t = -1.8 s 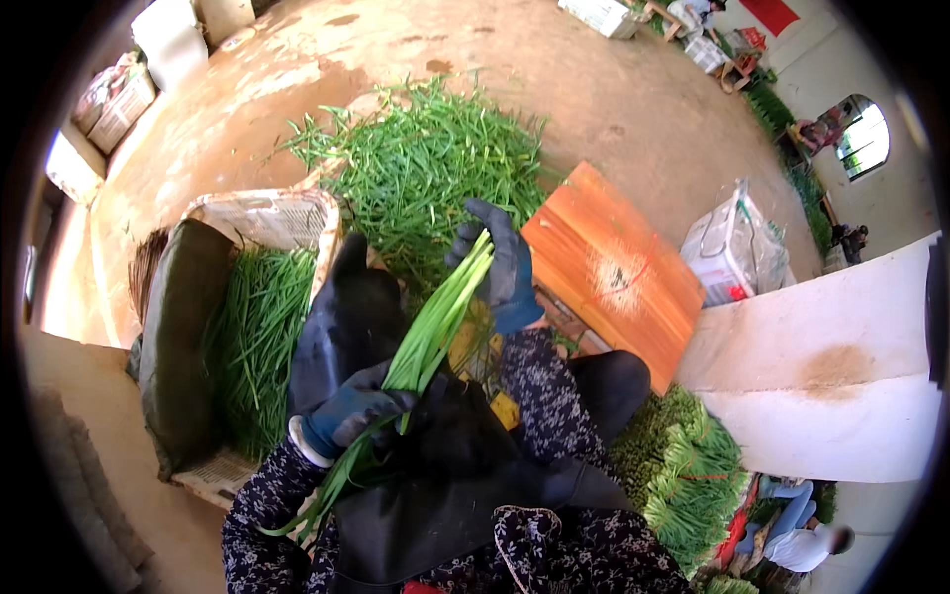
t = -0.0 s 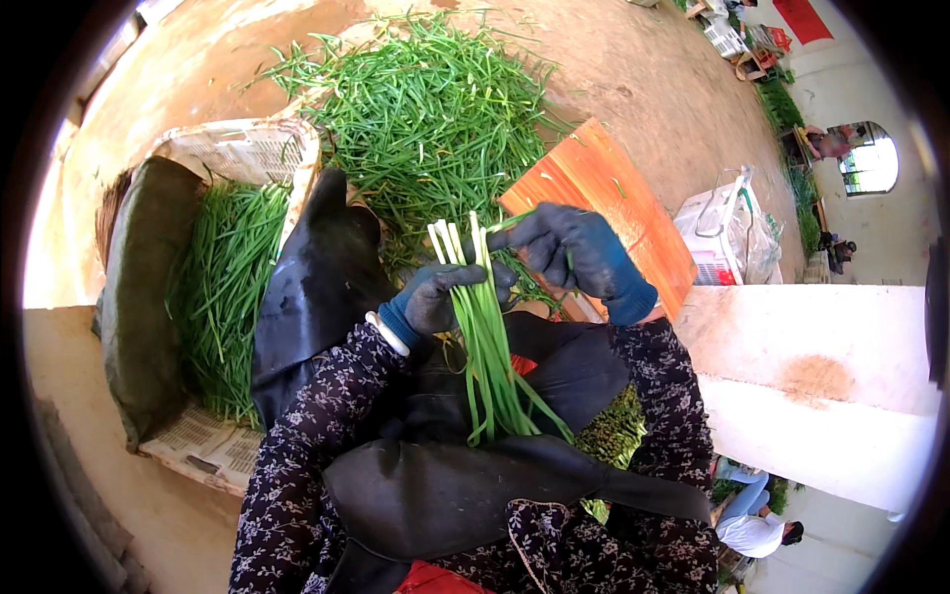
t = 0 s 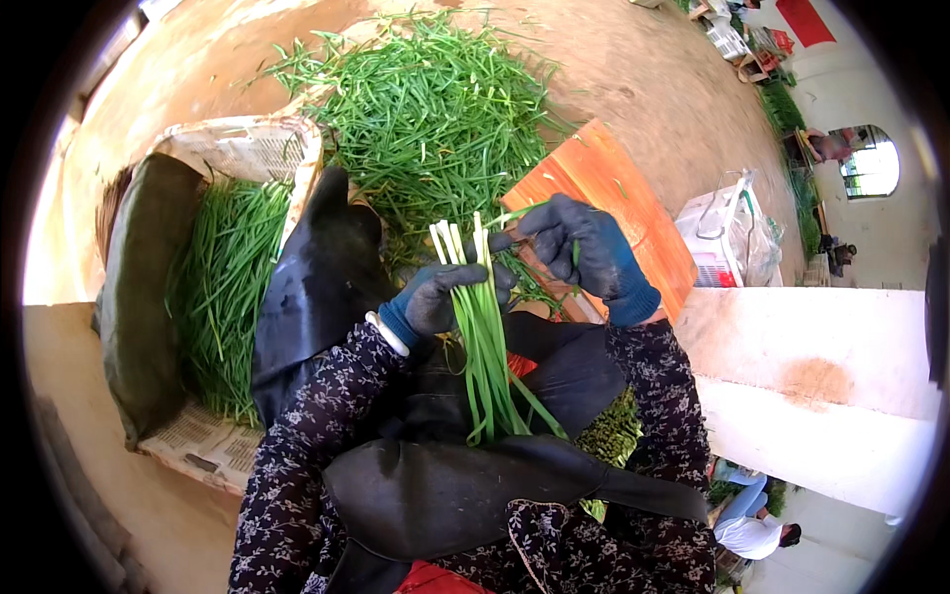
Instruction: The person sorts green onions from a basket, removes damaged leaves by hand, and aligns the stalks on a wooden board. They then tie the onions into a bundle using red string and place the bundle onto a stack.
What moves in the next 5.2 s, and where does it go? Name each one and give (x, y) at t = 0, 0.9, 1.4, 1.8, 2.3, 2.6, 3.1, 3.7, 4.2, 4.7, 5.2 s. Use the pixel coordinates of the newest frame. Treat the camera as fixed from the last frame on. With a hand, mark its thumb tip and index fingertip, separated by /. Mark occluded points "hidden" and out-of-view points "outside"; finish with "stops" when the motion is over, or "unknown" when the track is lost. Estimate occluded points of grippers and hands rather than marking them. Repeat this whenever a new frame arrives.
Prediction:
small bunch of green onions: (484, 334) (482, 328) (475, 325) (473, 321) (477, 289) (499, 309) (510, 329) (717, 257) (635, 244) stops
left hand: (472, 268)/(504, 250) (453, 292)/(493, 282) (461, 280)/(499, 273) (455, 241)/(483, 229) (463, 216)/(487, 204) (489, 229)/(506, 220) (465, 231)/(492, 220) (464, 174)/(492, 165) (472, 311)/(471, 300) (272, 280)/(275, 258) (272, 219)/(240, 208)
right hand: (553, 216)/(527, 233) (512, 289)/(507, 258) (470, 171)/(475, 135) (484, 275)/(478, 268) (456, 317)/(488, 261) (488, 335)/(512, 290) (482, 280)/(527, 211) (700, 270)/(711, 253) (625, 260)/(639, 239) (544, 196)/(554, 165) (281, 173)/(270, 153)

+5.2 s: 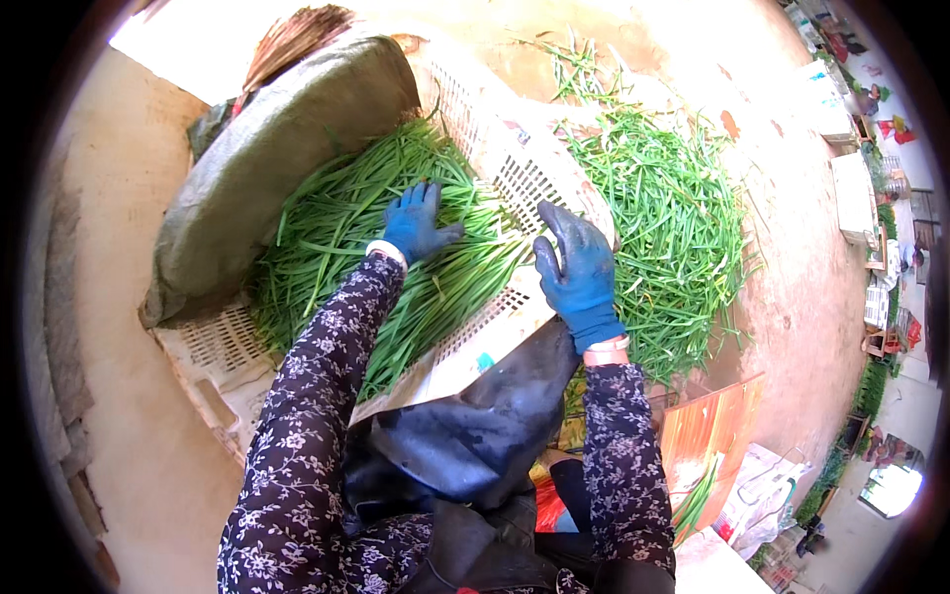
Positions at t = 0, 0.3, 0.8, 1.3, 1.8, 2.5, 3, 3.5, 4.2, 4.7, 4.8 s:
large bunch of green onions: hidden hidden (464, 283) (454, 249) (455, 267) (441, 306) (447, 293) (448, 292) (544, 347) (739, 404) (745, 419)
left hand: (462, 232)/(435, 183) (488, 299)/(466, 247) (458, 280)/(456, 246) (447, 272)/(439, 230) (455, 300)/(438, 247) (474, 260)/(461, 189) (456, 228)/(447, 176) (426, 230)/(400, 188) (479, 363)/(569, 364) (654, 510)/(687, 467) (638, 525)/(672, 481)
right hand: (538, 244)/(543, 209) (542, 242)/(539, 214) (539, 246)/(536, 221) (465, 237)/(510, 199) (445, 221)/(447, 207) (497, 276)/(505, 248) (494, 273)/(498, 251) (494, 269)/(500, 246) (457, 498)/(439, 489) (690, 523)/(725, 459) (717, 484)/(737, 430)

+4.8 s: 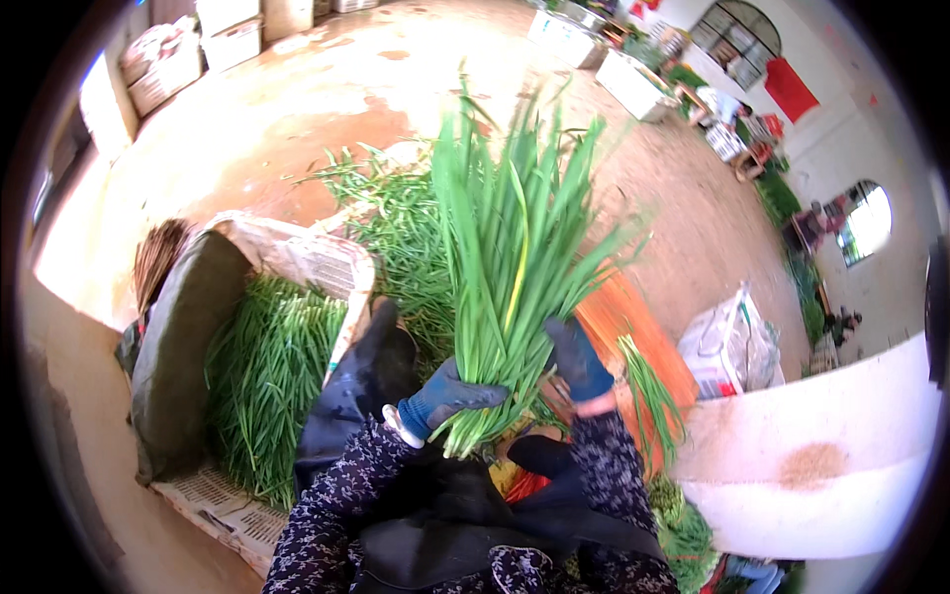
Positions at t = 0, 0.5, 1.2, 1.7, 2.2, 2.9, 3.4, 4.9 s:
large bunch of green onions: (508, 275) (505, 374) (529, 371) (479, 393) (411, 441) (397, 454) (400, 465) (423, 442)
left hand: (504, 397)/(514, 357) (493, 391)/(500, 377) (500, 381)/(503, 390) (474, 399)/(488, 412) (354, 510)/(365, 500) (356, 514)/(361, 506) (377, 528)/(378, 492) (369, 507)/(376, 470)
right hand: (542, 329)/(536, 291) (505, 390)/(506, 377) (518, 369)/(516, 354) (517, 471)/(505, 439) (494, 377)/(475, 371) (461, 429)/(469, 414) (442, 441)/(449, 439) (546, 363)/(544, 360)

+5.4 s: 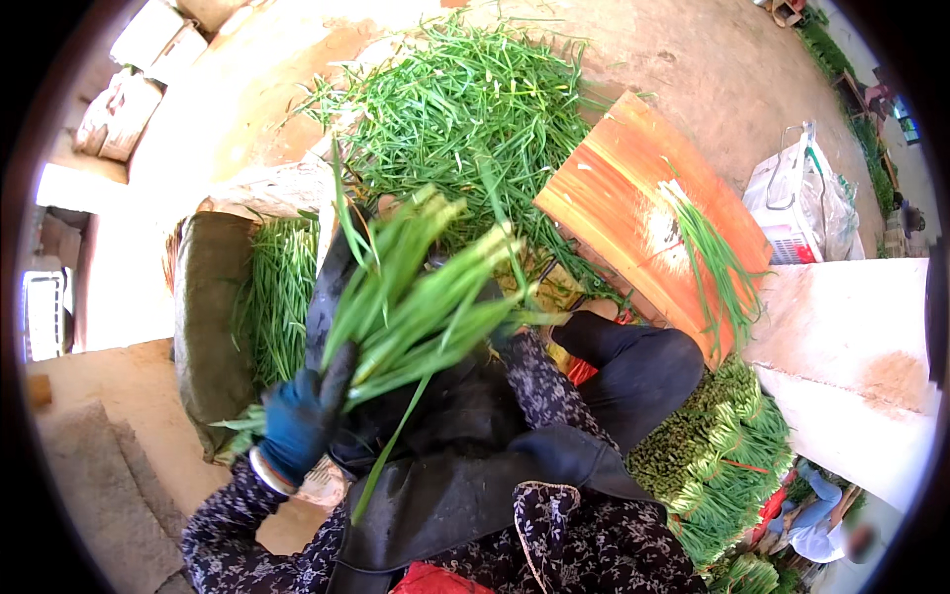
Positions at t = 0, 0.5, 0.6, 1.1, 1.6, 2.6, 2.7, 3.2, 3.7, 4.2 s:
large bunch of green onions: (404, 309) (431, 339) (431, 340) (456, 354) (457, 366) (460, 359) (451, 365) (442, 360) (436, 362) (456, 361)
left hand: (328, 401)/(344, 349) (330, 409)/(329, 348) (346, 357)/(332, 283) (405, 410)/(427, 362) (422, 419)/(430, 367) (440, 423)/(447, 363) (438, 421)/(443, 361) (398, 401)/(446, 388) (415, 404)/(442, 368) (416, 412)/(435, 355)
right hand: (454, 293)/(452, 285) (475, 228)/(421, 226) (478, 226)/(417, 224) (571, 274)/(518, 284) (596, 423)/(553, 422) (530, 312)/(535, 307) (477, 349)/(498, 343) (580, 176)/(587, 157) (450, 356)/(459, 332) (534, 239)/(509, 218)

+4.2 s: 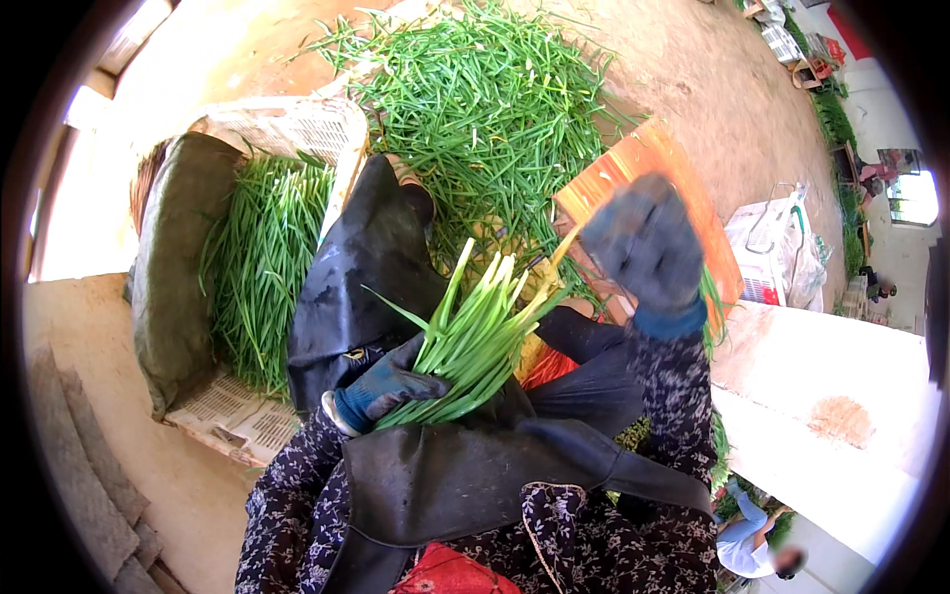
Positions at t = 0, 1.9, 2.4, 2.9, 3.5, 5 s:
large bunch of green onions: (466, 342) (424, 314) (448, 324) (435, 317) (456, 341) (629, 256)
left hand: (426, 391)/(438, 333) (385, 320)/(424, 314) (436, 368)/(453, 324) (426, 361)/(440, 326) (396, 309)/(436, 275) (557, 247)/(549, 146)
right hand: (610, 242)/(593, 219) (454, 431)/(436, 411) (516, 316)/(509, 297) (550, 272)/(542, 246) (529, 274)/(497, 225) (700, 198)/(702, 165)

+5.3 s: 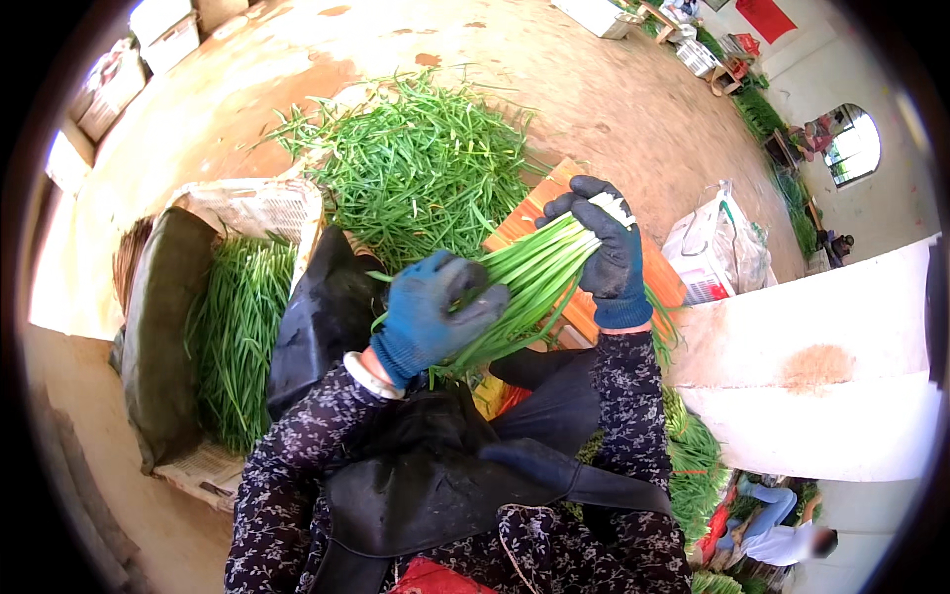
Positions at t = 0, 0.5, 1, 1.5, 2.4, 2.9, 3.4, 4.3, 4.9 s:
large bunch of green onions: (527, 275) (505, 304) (518, 312) (486, 290) (482, 300) (474, 301) (465, 294) (422, 263) (632, 244)
left hand: (488, 290)/(479, 266) (487, 243)/(493, 246) (496, 285)/(474, 196) (485, 299)/(501, 289) (475, 293)/(487, 293) (475, 308)/(484, 292) (470, 300)/(481, 282) (408, 238)/(436, 239) (475, 183)/(497, 180)
right hand: (584, 207)/(578, 184) (522, 242)/(523, 221) (562, 245)/(557, 236) (539, 235)/(551, 197) (568, 236)/(564, 222) (538, 246)/(532, 237) (511, 254)/(522, 252) (424, 303)/(457, 233) (637, 278)/(645, 239)

